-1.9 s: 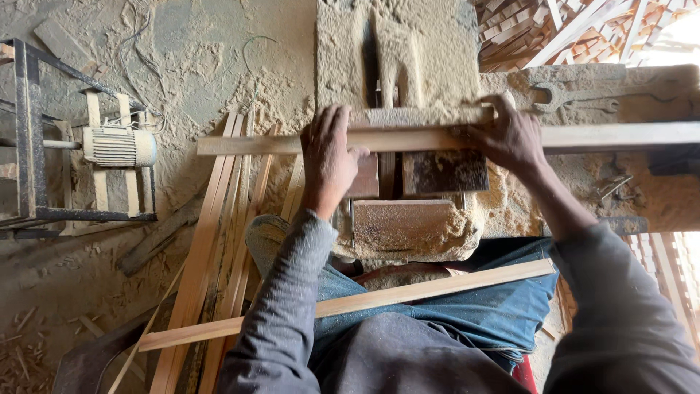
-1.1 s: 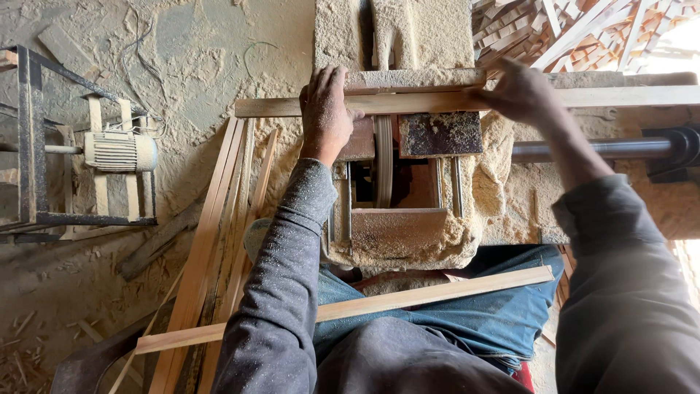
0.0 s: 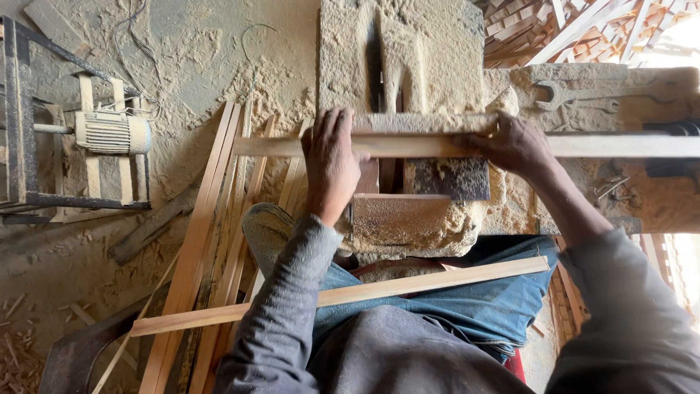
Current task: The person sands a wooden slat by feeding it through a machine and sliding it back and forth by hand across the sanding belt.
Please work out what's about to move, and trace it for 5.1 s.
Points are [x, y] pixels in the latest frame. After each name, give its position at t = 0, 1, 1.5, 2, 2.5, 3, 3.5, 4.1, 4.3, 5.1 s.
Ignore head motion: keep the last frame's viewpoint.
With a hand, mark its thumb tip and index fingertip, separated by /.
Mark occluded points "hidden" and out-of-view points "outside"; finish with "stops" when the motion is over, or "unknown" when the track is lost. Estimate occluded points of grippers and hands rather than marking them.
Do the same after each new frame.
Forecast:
notched pale wooden slat: [487, 146] [518, 86] [536, 107] [542, 138] [539, 118] [560, 85] [565, 101] [564, 127] [564, 148] [597, 85]
sliding wooden carriage with fence: [410, 162] [408, 104] [408, 123] [408, 152] [408, 134] [410, 103] [409, 117] [408, 143] [409, 164] [410, 102]
left hand: [365, 154]/[350, 111] [361, 95]/[347, 46] [361, 115]/[350, 77] [364, 142]/[351, 101] [362, 124]/[349, 82] [363, 95]/[351, 45] [361, 107]/[351, 69] [364, 134]/[351, 93] [364, 154]/[351, 111] [368, 96]/[351, 48]
right hand: [462, 133]/[488, 129] [489, 81]/[508, 53] [453, 97]/[482, 97] [461, 125]/[485, 116] [465, 104]/[488, 68] [492, 81]/[538, 26] [453, 92]/[482, 88] [456, 114]/[488, 104] [462, 134]/[488, 116] [492, 81]/[519, 48]

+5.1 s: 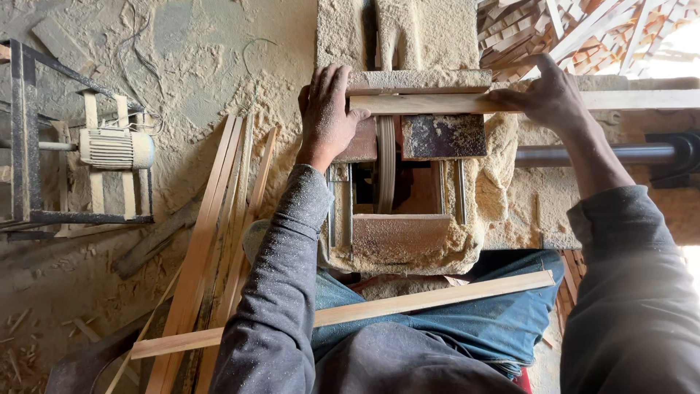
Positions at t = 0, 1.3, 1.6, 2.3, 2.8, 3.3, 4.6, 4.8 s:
notched pale wooden slat: [596, 101] [610, 179] [606, 141] [615, 99] [621, 114] [630, 142] [681, 259] [667, 254]
sliding wooden carriage with fence: [409, 119] [410, 183] [409, 153] [404, 117] [402, 129] [403, 146] [405, 177] [405, 177]
left hand: [367, 114]/[348, 68] [369, 175]/[351, 135] [366, 147]/[348, 107] [403, 92]/[351, 70] [401, 109]/[341, 75] [403, 128]/[347, 100] [416, 265]/[422, 261] [411, 275]/[420, 271]
right hand: [490, 97]/[516, 64] [461, 153]/[486, 135] [459, 124]/[482, 99] [489, 93]/[515, 68] [488, 103]/[518, 77] [490, 123]/[518, 93] [555, 234]/[610, 227] [590, 258]/[630, 250]

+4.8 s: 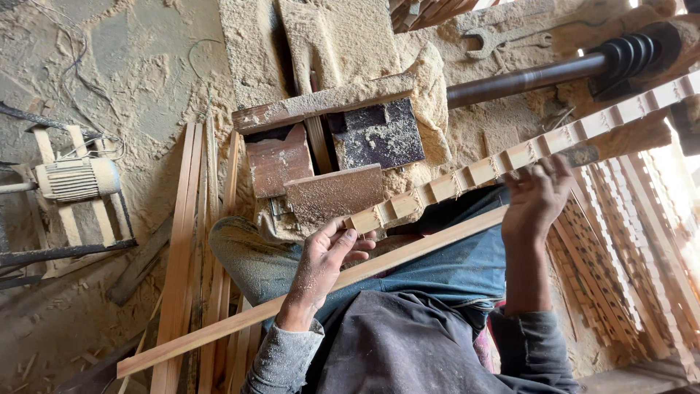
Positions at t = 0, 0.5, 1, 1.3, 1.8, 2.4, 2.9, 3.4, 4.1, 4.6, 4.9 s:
notched pale wooden slat: [552, 142] [647, 183] [635, 217] [599, 231] stops
smooth reddish wooden slat: [339, 281] [329, 286] [333, 284] [318, 276] [199, 237] [117, 229] [87, 193] [86, 169] [78, 111] [90, 109] [85, 110]
sliding wooden carriage with fence: [328, 129] [328, 129] [328, 129] [328, 129] [328, 129] [328, 129] [328, 129] [329, 137] [314, 70] stops
left hand: [355, 230]/[366, 225] [378, 272]/[371, 253] [355, 288]/[363, 265] [326, 281]/[340, 260] [190, 243]/[61, 290] [205, 211]/[155, 194] [152, 182]/[103, 165] [120, 149]/[113, 159] [163, 86]/[147, 99] [183, 87]/[175, 112] [269, 70]/[221, 23]
right hand: [532, 179]/[564, 161] [595, 222]/[599, 215] [563, 288]/[562, 293] [513, 258]/[561, 231] [432, 174]/[433, 173] [350, 190]/[355, 167] [396, 99]/[409, 42] [387, 103]/[384, 76] [365, 34]/outside [328, 49]/[355, 8] [327, 48]/[349, 15]

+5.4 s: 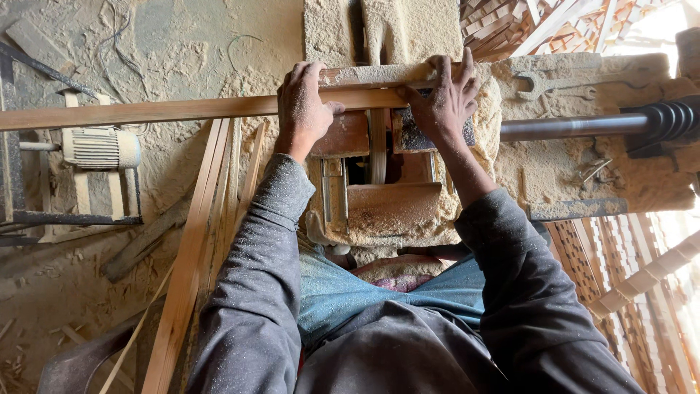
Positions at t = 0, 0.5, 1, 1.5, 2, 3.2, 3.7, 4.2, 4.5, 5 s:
smooth reddish wooden slat: [153, 111] [159, 139] [164, 91] [197, 89] [192, 94] [202, 102] [221, 87] [227, 79] [222, 89] [219, 116]
sliding wooden carriage with fence: [387, 113] [392, 143] [389, 96] [389, 95] [389, 98] [392, 109] [392, 91] [391, 84] [397, 94] [395, 123]
left hand: [345, 105]/[324, 67] [348, 134]/[327, 96] [276, 101]/[254, 64] [287, 97]/[286, 73] [352, 92]/[328, 46] [319, 108]/[286, 68] [276, 94]/[281, 78] [356, 84]/[329, 35] [354, 89]/[335, 54] [354, 118]/[335, 81]
right hand: [402, 91]/[428, 66] [409, 118]/[435, 94] [403, 73]/[432, 47] [433, 74]/[452, 44] [426, 77]/[447, 50] [438, 82]/[453, 60] [446, 69]/[476, 45] [442, 61]/[469, 58] [444, 71]/[471, 70] [444, 95]/[475, 96]

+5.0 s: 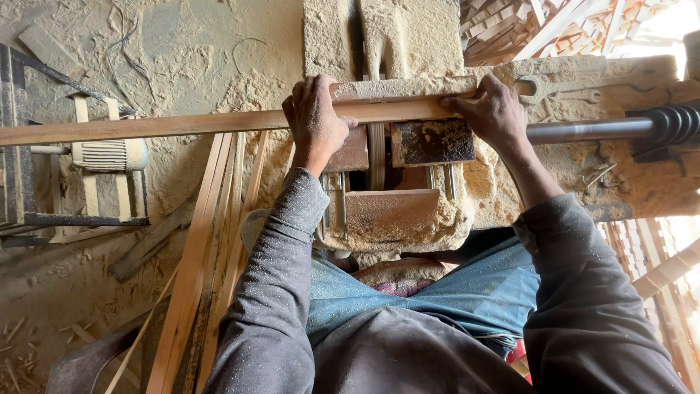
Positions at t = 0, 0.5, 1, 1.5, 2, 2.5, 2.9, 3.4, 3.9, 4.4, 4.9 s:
smooth reddish wooden slat: [219, 121] [219, 155] [246, 94] [249, 94] [252, 115] [252, 152] [249, 116] [284, 97] [291, 109] [292, 130] [291, 130]
sliding wooden carriage with fence: [393, 128] [397, 160] [394, 100] [395, 102] [396, 122] [397, 158] [395, 123] [394, 105] [395, 118] [396, 139] [396, 138]
left hand: [353, 122]/[333, 86] [358, 154]/[336, 112] [358, 95]/[331, 44] [351, 95]/[332, 50] [349, 116]/[331, 73] [356, 150]/[335, 109] [349, 115]/[326, 72] [353, 99]/[330, 52] [352, 113]/[333, 71] [351, 133]/[334, 98] [354, 132]/[335, 90]
right hand: [442, 99]/[475, 100] [455, 131]/[479, 127] [460, 71]/[489, 78] [446, 77]/[468, 68] [444, 95]/[467, 94] [459, 126]/[471, 112] [447, 95]/[464, 71] [471, 82]/[485, 53] [438, 92]/[465, 89] [444, 115]/[470, 102] [444, 112]/[464, 83]

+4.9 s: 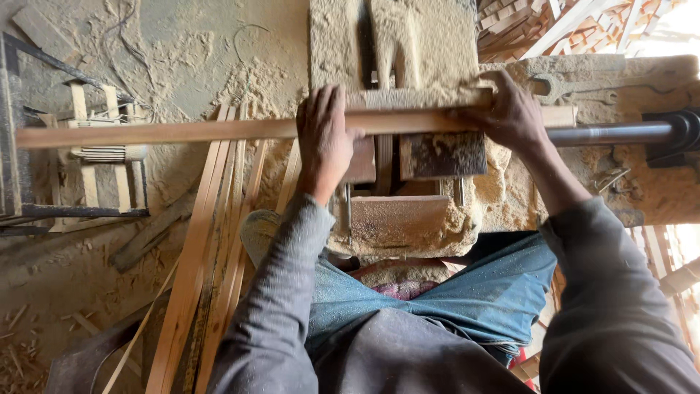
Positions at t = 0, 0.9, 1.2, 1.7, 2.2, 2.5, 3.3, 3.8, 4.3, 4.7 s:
smooth reddish wooden slat: [295, 128] [337, 101] [336, 113] [334, 139] [334, 108] [373, 93] [373, 110] [371, 137] [372, 107] [413, 86]
sliding wooden carriage with fence: [404, 139] [404, 114] [404, 128] [405, 153] [404, 122] [402, 107] [402, 125] [404, 153] [403, 124] [402, 103]
left hand: [360, 131]/[342, 87] [360, 107]/[341, 64] [360, 119]/[342, 82] [363, 150]/[341, 106] [358, 115]/[334, 69] [362, 103]/[336, 50] [356, 116]/[337, 70] [360, 148]/[340, 104] [358, 121]/[338, 75] [356, 94]/[334, 44]
right hand: [455, 113]/[477, 82] [449, 88]/[476, 78] [449, 98]/[481, 98] [455, 127]/[479, 108] [455, 95]/[481, 69] [488, 83]/[518, 43] [447, 99]/[471, 105] [458, 126]/[480, 112] [453, 98]/[474, 71] [487, 77]/[515, 43]

